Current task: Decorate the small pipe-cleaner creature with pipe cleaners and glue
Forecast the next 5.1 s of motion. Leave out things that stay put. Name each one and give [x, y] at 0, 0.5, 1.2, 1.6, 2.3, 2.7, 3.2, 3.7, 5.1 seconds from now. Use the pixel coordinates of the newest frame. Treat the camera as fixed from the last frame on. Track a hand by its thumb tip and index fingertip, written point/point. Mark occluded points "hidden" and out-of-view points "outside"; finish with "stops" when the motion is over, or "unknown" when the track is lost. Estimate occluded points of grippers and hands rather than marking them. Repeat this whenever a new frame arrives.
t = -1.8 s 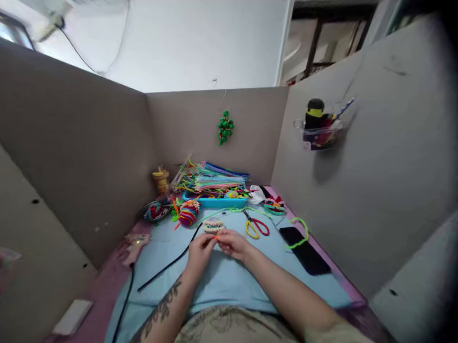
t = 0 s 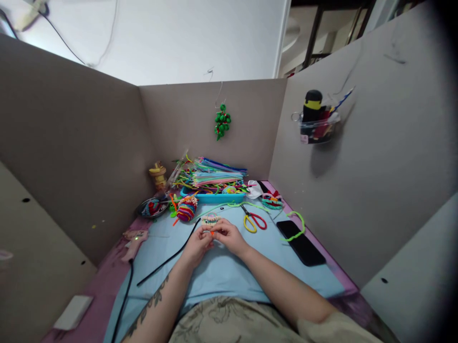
left hand: [215, 235]/[213, 231] [215, 233]/[215, 237] [212, 230]/[210, 237] [210, 229]/[212, 233] [214, 232]/[212, 241] [214, 231]/[215, 237] [212, 230]/[214, 234] stops

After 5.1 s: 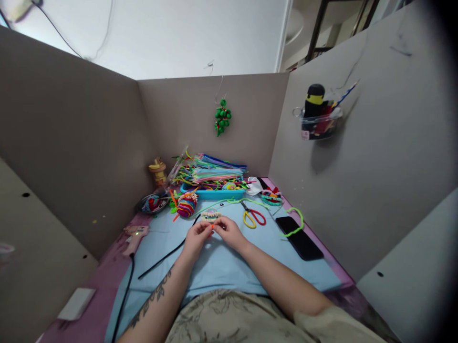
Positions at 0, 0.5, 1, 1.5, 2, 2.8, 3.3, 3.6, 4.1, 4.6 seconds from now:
left hand: [213, 226]/[212, 227] [214, 228]/[212, 230] [211, 227]/[213, 228] [214, 228]/[214, 233] [216, 229]/[211, 235] [211, 224]/[211, 233] [211, 225]/[211, 234] [211, 224]/[214, 230] [206, 223]/[208, 227] [166, 212]/[162, 210]

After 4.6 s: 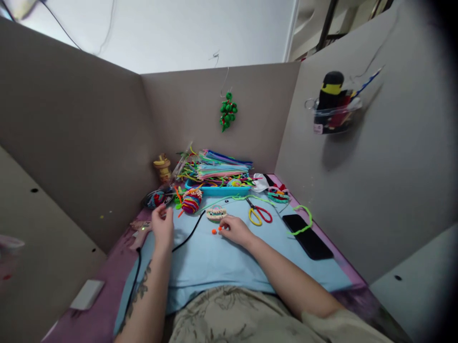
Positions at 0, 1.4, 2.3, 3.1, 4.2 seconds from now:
small coiled orange pipe cleaner: [221, 229] [220, 225] [215, 225] [214, 224] [214, 220]
long orange pipe cleaner: [177, 195] [172, 223] [181, 230] stops
left hand: [172, 207]/[167, 205] [204, 217]/[205, 217] [213, 226]/[213, 219] [212, 225]/[210, 225] [214, 224]/[216, 225]
right hand: [220, 231]/[220, 229] [220, 227]/[219, 226] [218, 227]/[214, 225] [217, 224]/[215, 226] [218, 221]/[215, 224]

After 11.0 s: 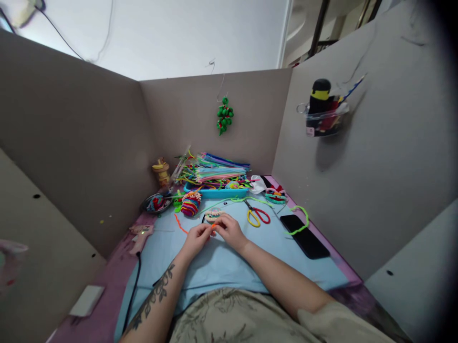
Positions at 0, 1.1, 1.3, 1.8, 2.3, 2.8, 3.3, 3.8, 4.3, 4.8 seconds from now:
left hand: [212, 228]/[214, 234] [213, 229]/[215, 236] [211, 228]/[214, 236] [209, 228]/[212, 230] [211, 231]/[216, 231] [211, 231]/[216, 233] [210, 230]/[214, 230] [208, 230]/[209, 230] [209, 229]/[207, 228] [205, 225]/[206, 225]

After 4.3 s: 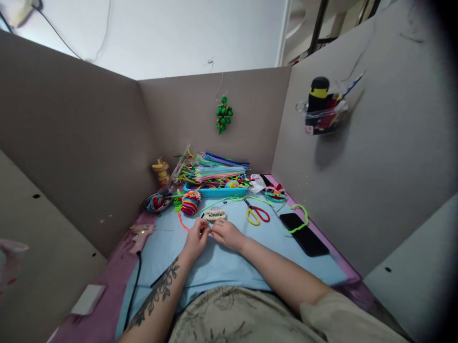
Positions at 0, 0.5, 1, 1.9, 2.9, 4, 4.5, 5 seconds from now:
right hand: [212, 233]/[212, 236] [213, 228]/[209, 221] [213, 229]/[209, 230] [213, 228]/[208, 228] [213, 226]/[209, 225] [214, 225]/[212, 226] [214, 225]/[210, 221] [222, 215]/[217, 211]

